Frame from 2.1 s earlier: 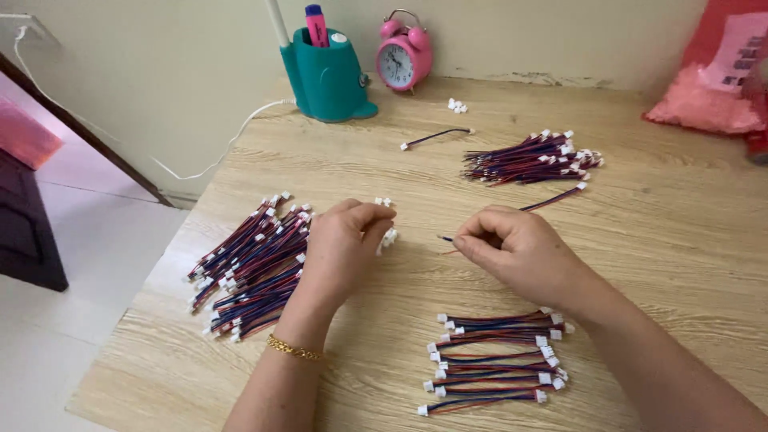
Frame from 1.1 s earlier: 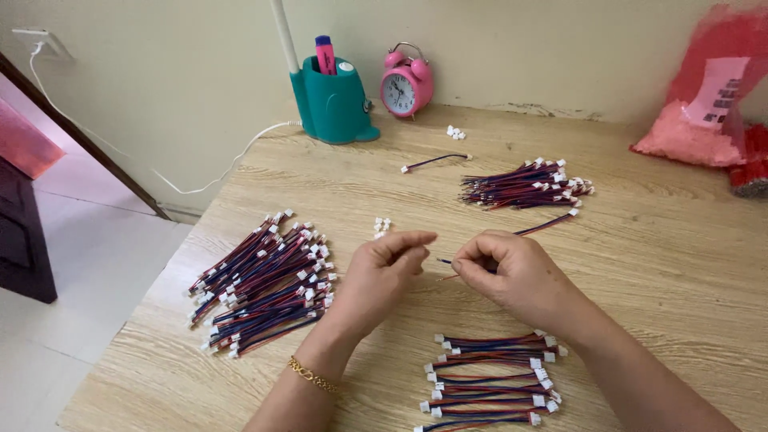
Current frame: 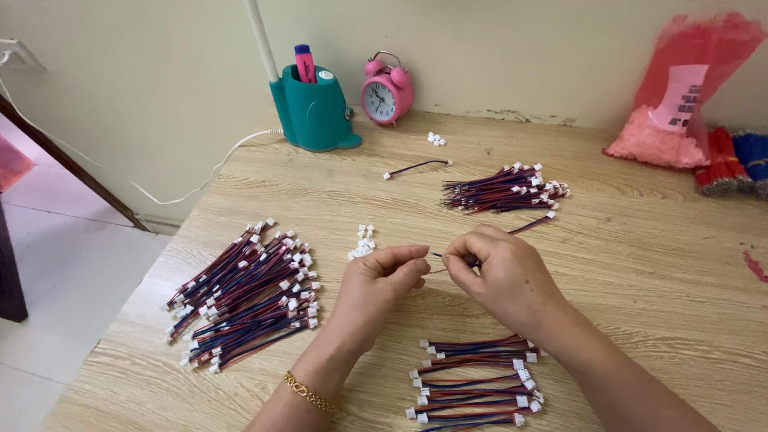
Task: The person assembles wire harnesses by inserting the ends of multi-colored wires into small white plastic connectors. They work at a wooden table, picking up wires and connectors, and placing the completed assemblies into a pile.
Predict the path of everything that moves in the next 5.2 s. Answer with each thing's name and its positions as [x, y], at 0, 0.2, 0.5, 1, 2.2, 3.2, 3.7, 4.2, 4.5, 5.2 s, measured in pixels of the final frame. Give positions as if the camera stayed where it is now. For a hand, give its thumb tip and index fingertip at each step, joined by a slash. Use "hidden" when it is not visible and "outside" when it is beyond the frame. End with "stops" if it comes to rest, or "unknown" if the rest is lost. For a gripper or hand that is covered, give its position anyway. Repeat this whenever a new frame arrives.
red, blue and black wire harness: [444, 260] [445, 261] [441, 264] [436, 268] [434, 266] [429, 262] [429, 257] [433, 259] [433, 259] [427, 260]
small white plastic connector: hidden [429, 255] [426, 260] [426, 262] [424, 263] [422, 258] [412, 255] stops
left hand: [428, 263]/[430, 250] [428, 266]/[431, 253] [420, 260]/[425, 253] [426, 263]/[428, 264] [416, 254]/[421, 258] [418, 253]/[424, 256] [404, 246]/[414, 252] stops
right hand: [449, 259]/[451, 264] [449, 260]/[450, 262] [446, 263]/[447, 268] [441, 267]/[443, 273] [442, 270]/[444, 275] [436, 260]/[428, 264] [431, 278]/[430, 279] [436, 261]/[445, 265] [437, 263]/[446, 268] [428, 267]/[437, 267]

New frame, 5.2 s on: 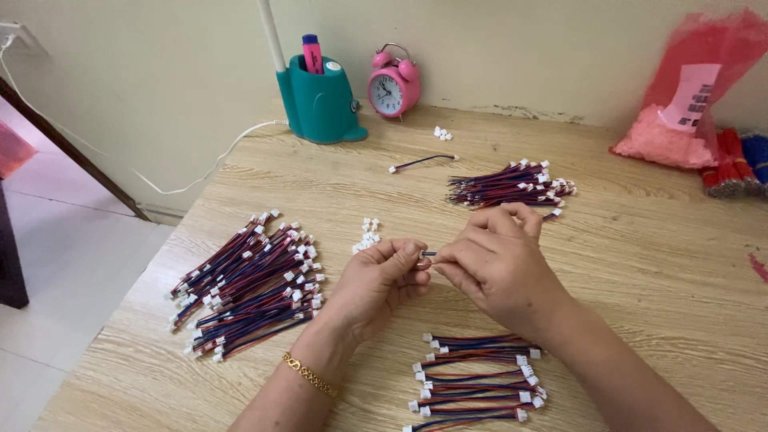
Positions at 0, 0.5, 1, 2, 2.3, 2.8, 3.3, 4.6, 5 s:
red, blue and black wire harness: [433, 254] [436, 256] [435, 257] [432, 252] [432, 255] [450, 262] [471, 325] stops
red, blue and black wire harness: [547, 217] [547, 217] [547, 217] [547, 217] [547, 217] [547, 217] [530, 225] [458, 263] [452, 270]
small white plastic connector: [421, 254] [424, 256] [425, 256] [423, 251] [425, 253] [427, 261] [425, 328] stops
left hand: [414, 244]/[424, 249] [415, 245]/[426, 251] [416, 246]/[426, 251] [416, 243]/[423, 247] [418, 245]/[426, 250] [423, 253]/[429, 257] [455, 297]/[455, 305] [449, 274]/[452, 276] [441, 271]/[446, 273]
right hand: [435, 262]/[444, 262] [441, 254]/[450, 261] [441, 254]/[444, 261] [435, 258]/[444, 258] [437, 254]/[444, 259] [454, 245]/[462, 255] [551, 218]/[540, 217] [474, 248]/[459, 248] [457, 259]/[460, 274]

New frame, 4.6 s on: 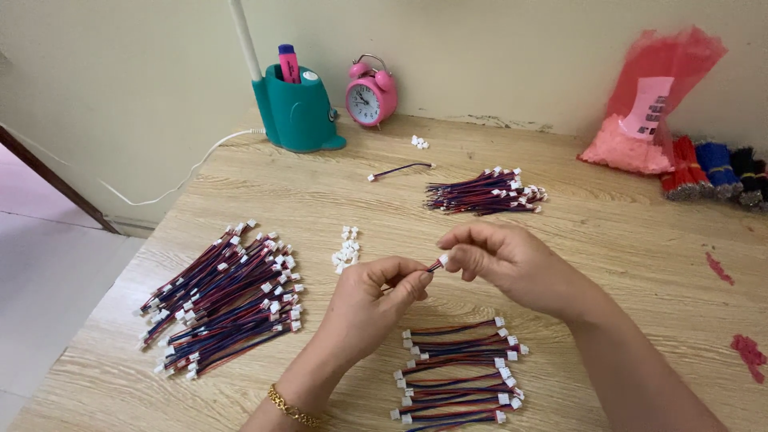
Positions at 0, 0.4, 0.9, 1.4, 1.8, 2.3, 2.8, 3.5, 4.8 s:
red, blue and black wire harness: [433, 266] [429, 272] [428, 267] [418, 260] [415, 259] [409, 270] [414, 269] [414, 272] [419, 268]
left hand: [429, 278]/[432, 280] [421, 275]/[426, 278] [401, 273]/[402, 273] [404, 260]/[405, 256] [402, 259]/[406, 262] [399, 267]/[399, 264] [354, 274]/[353, 263] [375, 278]/[377, 268] [395, 257]/[402, 250]
right hand: [452, 252]/[438, 252] [436, 263]/[440, 278] [448, 247]/[444, 230] [429, 261]/[425, 272] [427, 259]/[421, 266] [421, 267]/[418, 268] [427, 272]/[422, 274] [425, 273]/[420, 276] [426, 265]/[428, 274]

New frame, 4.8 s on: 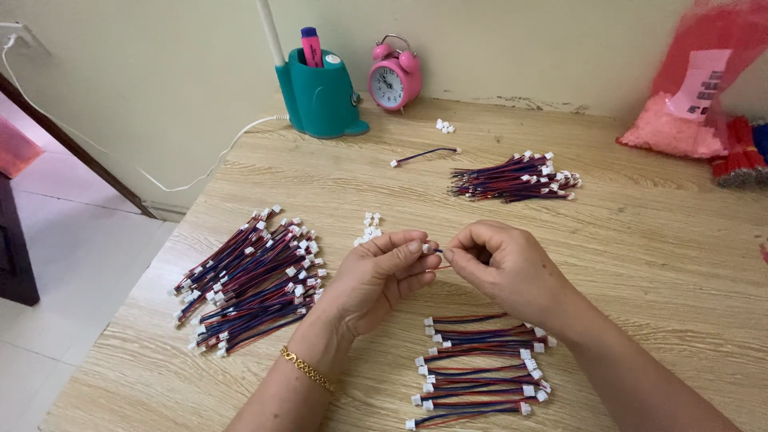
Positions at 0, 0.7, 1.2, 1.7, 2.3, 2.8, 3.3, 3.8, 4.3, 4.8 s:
red, blue and black wire harness: [443, 256] [443, 257] [441, 254] [437, 247] [443, 248] [441, 248] [442, 251] [440, 252] [439, 253] [473, 306]
small white plastic connector: [427, 247] [431, 251] [435, 249] [426, 243] [427, 246] [425, 248] [426, 249] [427, 251] [428, 252] [426, 309]
left hand: [418, 244]/[425, 237] [424, 249]/[427, 240] [429, 249]/[431, 241] [416, 242]/[423, 234] [418, 244]/[424, 236] [417, 247]/[425, 238] [418, 247]/[426, 240] [421, 249]/[427, 242] [422, 251]/[426, 243] [445, 276]/[438, 295]
right hand: [449, 253]/[451, 262] [448, 258]/[453, 266] [448, 252]/[447, 259] [444, 255]/[443, 259] [449, 253]/[457, 264] [448, 252]/[457, 263] [450, 254]/[458, 265] [451, 255]/[461, 268] [443, 255]/[449, 265] [573, 201]/[571, 186]

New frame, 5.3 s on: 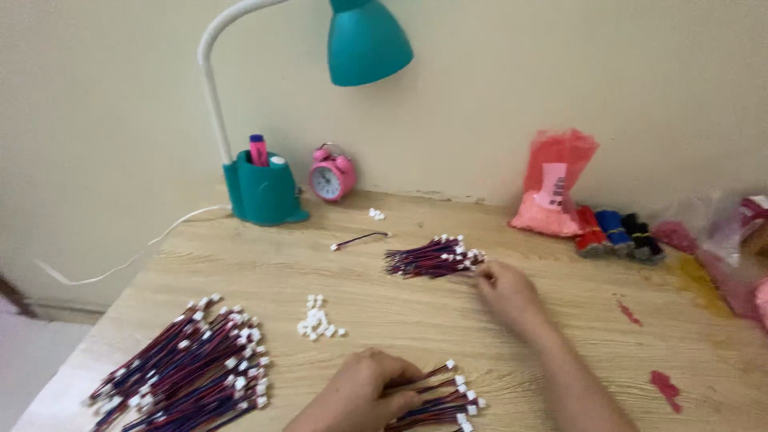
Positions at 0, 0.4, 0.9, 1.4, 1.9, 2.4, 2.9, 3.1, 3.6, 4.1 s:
red, blue and black wire harness: [462, 276] [444, 271] [386, 340] [387, 319] [360, 320] [367, 317] [365, 312] [362, 319] [369, 322] [372, 320]
left hand: [415, 398]/[425, 387] [360, 320]/[365, 306] [387, 347]/[392, 338] [345, 334]/[350, 332] [354, 322]/[357, 320] [356, 319]/[356, 316] [351, 314]/[355, 315] [351, 312]/[352, 314] [345, 335]/[343, 322] [351, 326]/[352, 322]
right hand: [481, 280]/[475, 279] [469, 268]/[466, 269] [388, 343]/[386, 339] [425, 310]/[420, 306] [365, 317]/[363, 323] [381, 316]/[380, 321] [375, 309]/[367, 310] [369, 318]/[364, 321] [375, 322]/[376, 326] [378, 321]/[376, 329]

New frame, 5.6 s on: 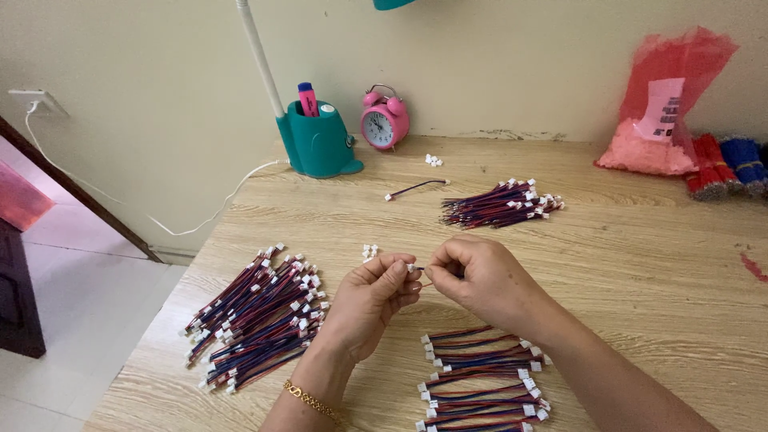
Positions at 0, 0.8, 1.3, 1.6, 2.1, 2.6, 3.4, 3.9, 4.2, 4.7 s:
right hand: [431, 272]/[438, 278] [437, 277]/[437, 280] [430, 272]/[437, 283] [428, 272]/[435, 284] [423, 274]/[429, 286] [414, 276]/[410, 277] [418, 277]/[433, 282] [427, 268]/[434, 273] [430, 270]/[440, 278] [423, 267]/[432, 273]

